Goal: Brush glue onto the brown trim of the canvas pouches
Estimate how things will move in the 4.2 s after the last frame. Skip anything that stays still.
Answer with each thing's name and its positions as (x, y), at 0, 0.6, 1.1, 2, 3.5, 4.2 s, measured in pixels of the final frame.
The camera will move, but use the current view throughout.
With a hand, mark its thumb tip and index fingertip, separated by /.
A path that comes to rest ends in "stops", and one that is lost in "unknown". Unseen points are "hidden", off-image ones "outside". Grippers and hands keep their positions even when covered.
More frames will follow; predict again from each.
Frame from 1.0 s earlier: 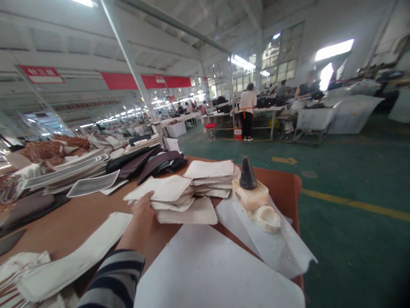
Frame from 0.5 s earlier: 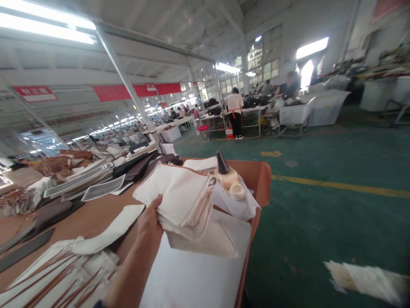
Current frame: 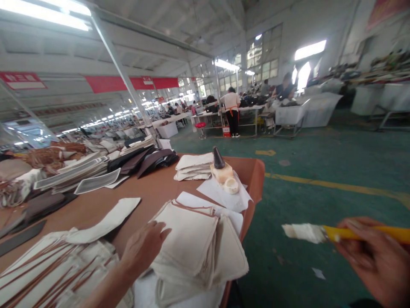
yellow-handled glue brush: (349, 234) (237, 181) (247, 192) (284, 239) (373, 242) (293, 244)
canvas pouch with brown trim: (186, 235) (181, 237) (197, 261) (217, 303) (189, 306) outside
left hand: (169, 230)/(168, 232) (199, 220)/(195, 220) (208, 228)/(208, 235) (223, 262)/(219, 272) (168, 234)/(160, 243) (212, 261)/(210, 263)
right hand: (332, 211)/(332, 220) (233, 180)/(233, 181) (243, 192)/(243, 194) (280, 228)/(278, 242) (383, 224)/(374, 236) (289, 229)/(286, 237)

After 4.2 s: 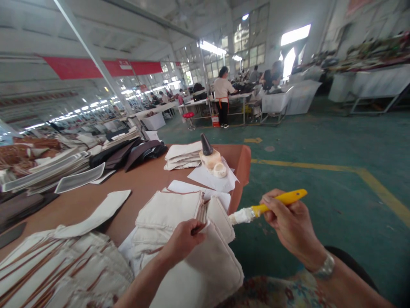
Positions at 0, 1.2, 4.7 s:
yellow-handled glue brush: (268, 207) (289, 214) (260, 177)
canvas pouch with brown trim: (202, 274) (230, 286) (126, 205)
left hand: (204, 233)/(202, 236) (219, 263)/(216, 267) (190, 204)/(190, 195)
right hand: (265, 196)/(263, 203) (276, 204)/(274, 217) (254, 176)/(253, 178)

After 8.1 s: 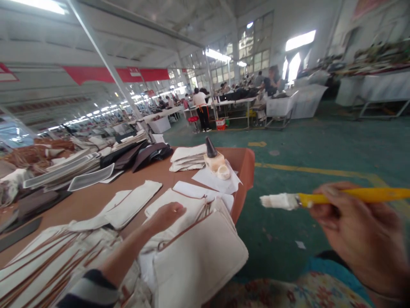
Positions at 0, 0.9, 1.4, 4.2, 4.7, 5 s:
yellow-handled glue brush: hidden (250, 206) (276, 203) (341, 223) (310, 219) (299, 208)
canvas pouch with brown trim: (200, 258) (221, 269) (227, 276) (136, 203) stops
canvas pouch with brown trim: hidden hidden hidden (178, 220) (214, 252) (227, 265)

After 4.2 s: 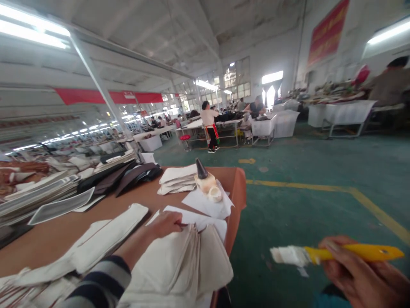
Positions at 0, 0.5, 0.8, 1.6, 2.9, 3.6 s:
yellow-handled glue brush: (334, 254) (303, 258) (291, 242) (308, 292) (307, 242) (246, 255)
canvas pouch with brown trim: (163, 258) (204, 306) outside (214, 272) outside outside
left hand: (179, 228)/(178, 227) (215, 266)/(212, 277) (229, 288)/(221, 302) outside (178, 253)/(169, 258) (219, 296)/(208, 300)
right hand: (325, 242)/(322, 245) (297, 243)/(291, 254) (285, 231)/(281, 240) (295, 278)/(304, 304) (303, 229)/(304, 236) (239, 241)/(242, 252)

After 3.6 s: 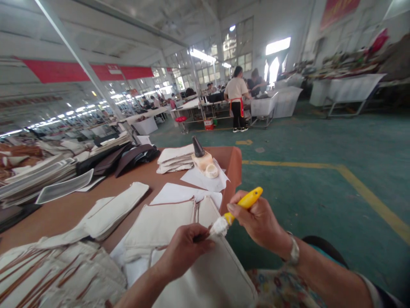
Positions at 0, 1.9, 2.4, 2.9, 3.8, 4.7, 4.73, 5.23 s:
yellow-handled glue brush: (236, 211) hidden hidden (282, 201) (218, 172) (237, 189) (239, 188) (281, 189)
canvas pouch with brown trim: (208, 275) (196, 265) (122, 200) (119, 212) stops
canvas pouch with brown trim: hidden hidden hidden (174, 230) (186, 234) (205, 242) (207, 243) (207, 250)
left hand: (214, 244)/(205, 247) (198, 247)/(194, 237) (123, 171)/(116, 163) (188, 205)/(185, 205) (189, 199)/(186, 205) (206, 212)/(207, 215) (207, 213)/(207, 215) (207, 229)/(209, 229)

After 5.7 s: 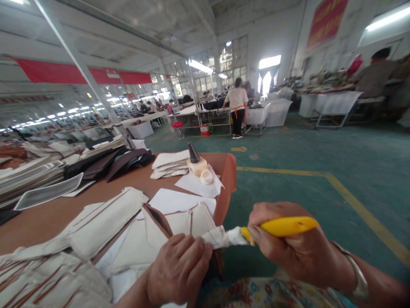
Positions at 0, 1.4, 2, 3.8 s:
yellow-handled glue brush: (259, 232) (313, 186) (250, 201) hidden
canvas pouch with brown trim: (176, 244) (180, 257) (189, 259) (171, 255)
left hand: (204, 264)/(211, 250) (119, 191)/(132, 208) (196, 225)/(191, 227) (192, 242)/(191, 250)
right hand: (254, 225)/(258, 237) (320, 177)/(317, 181) (247, 193)/(247, 200) unknown

